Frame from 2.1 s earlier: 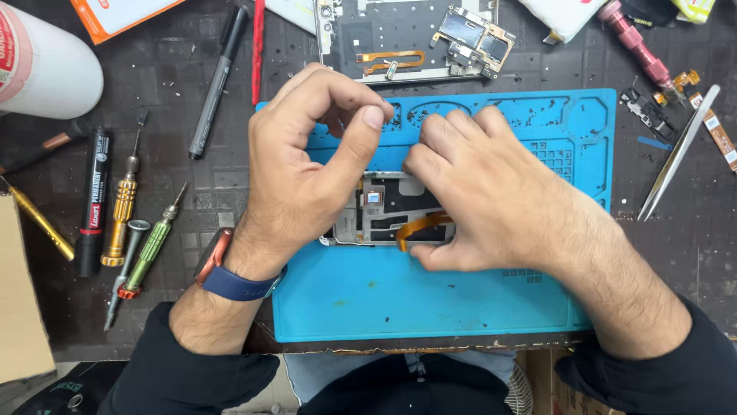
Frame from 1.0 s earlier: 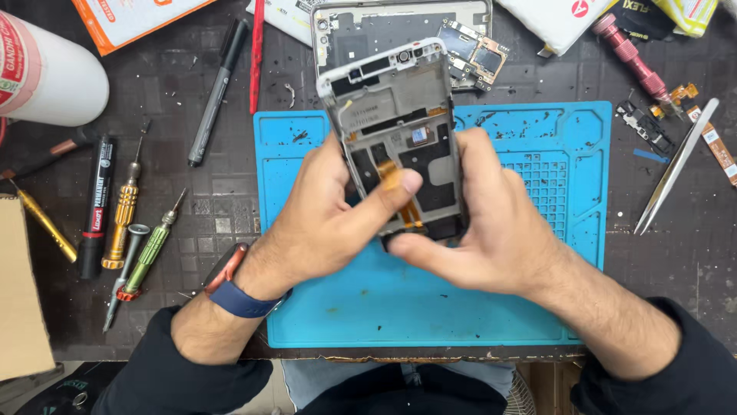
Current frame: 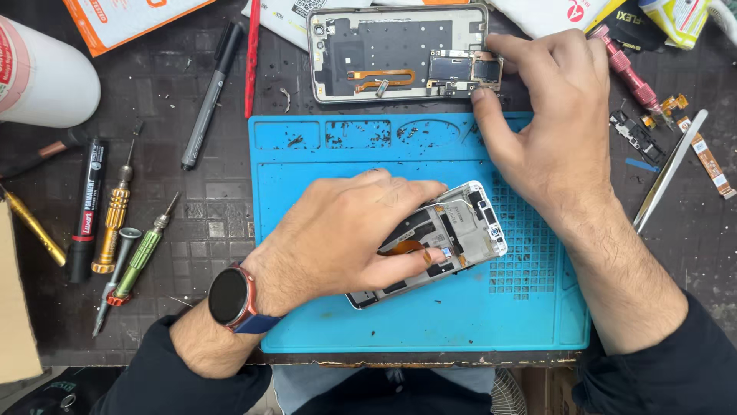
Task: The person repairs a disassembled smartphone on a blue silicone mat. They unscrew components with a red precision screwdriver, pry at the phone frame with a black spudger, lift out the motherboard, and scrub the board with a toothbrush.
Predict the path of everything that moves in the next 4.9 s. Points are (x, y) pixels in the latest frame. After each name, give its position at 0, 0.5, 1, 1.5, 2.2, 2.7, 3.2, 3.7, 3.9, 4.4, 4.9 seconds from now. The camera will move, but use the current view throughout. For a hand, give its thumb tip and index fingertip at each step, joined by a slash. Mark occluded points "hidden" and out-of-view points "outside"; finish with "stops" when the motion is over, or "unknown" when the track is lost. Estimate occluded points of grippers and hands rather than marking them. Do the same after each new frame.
white phone frame with orange flex cable: (424, 244) (423, 244) (429, 244) (413, 250) (408, 255) stops
phone motherboard: (464, 73) (475, 69) (482, 62) (446, 121) (444, 221) (432, 211) (432, 208) (414, 189) (415, 186) (398, 184) (368, 201)
white and orange toothbrush: (727, 23) hidden hidden hidden hidden hidden hidden (601, 80) (564, 88) (571, 92) (584, 102)
left hand: (439, 262)/(439, 190) (433, 256)/(437, 192) (425, 302)/(450, 199) (412, 293)/(435, 212) (420, 218)/(405, 208) (429, 237)/(422, 212) (423, 229)/(423, 184) (408, 193)/(407, 169) (412, 198)/(406, 165) (386, 203)/(407, 156) (377, 195)/(396, 164)
right hand: (493, 96)/(500, 52) (492, 97)/(516, 65) (500, 80)/(509, 53) (486, 112)/(471, 92) (453, 192)/(441, 181) (621, 66)/(616, 39) unknown

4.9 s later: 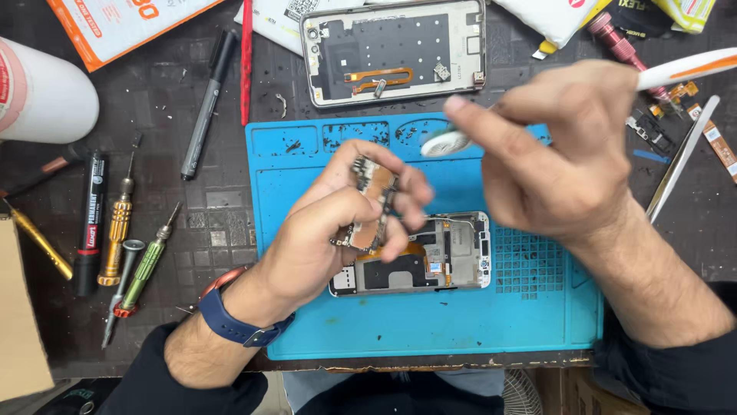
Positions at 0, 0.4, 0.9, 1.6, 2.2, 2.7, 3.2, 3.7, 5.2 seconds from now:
phone motherboard: (368, 204) (380, 179) (381, 187) (393, 186) (396, 180) (397, 181) (403, 190) (414, 149) (450, 184)
white and orange toothbrush: (587, 95) (541, 122) (531, 122) (555, 109) (530, 137) (538, 139) (542, 146) (468, 295) (486, 279)
left hand: (379, 197)/(397, 165) (376, 166)/(404, 138) (376, 172)/(403, 140) (381, 166)/(393, 148) (388, 167)/(390, 140) (389, 170)/(387, 142) (402, 183)/(396, 142) (397, 172)/(405, 136) (420, 190)/(432, 164)
right hand: (504, 126)/(454, 108) (488, 140)/(450, 132) (450, 163)/(437, 156) (464, 123)/(452, 112) (454, 152)/(433, 131) (456, 148)/(431, 138) (461, 160)/(449, 141) (389, 356)/(344, 360) (395, 335)/(371, 327)

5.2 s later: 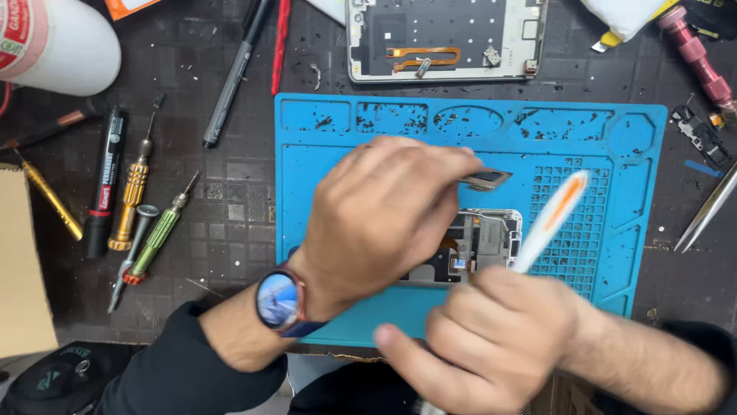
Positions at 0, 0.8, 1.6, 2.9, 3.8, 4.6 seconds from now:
phone motherboard: (484, 179) (441, 186) (434, 182) (424, 170) stops
white and orange toothbrush: (510, 282) (556, 138) (546, 141) (555, 151) (585, 151) (593, 144)
left hand: (449, 182)/(468, 156) (446, 197)/(446, 164) (429, 181)/(436, 158) (418, 168)/(424, 136) (427, 172)/(425, 135) (426, 174)/(424, 141)
right hand: (408, 329)/(385, 319) (485, 156)/(486, 145) (478, 164)/(451, 118) (477, 170)/(447, 126) (485, 161)/(456, 137) (490, 161)/(461, 139)

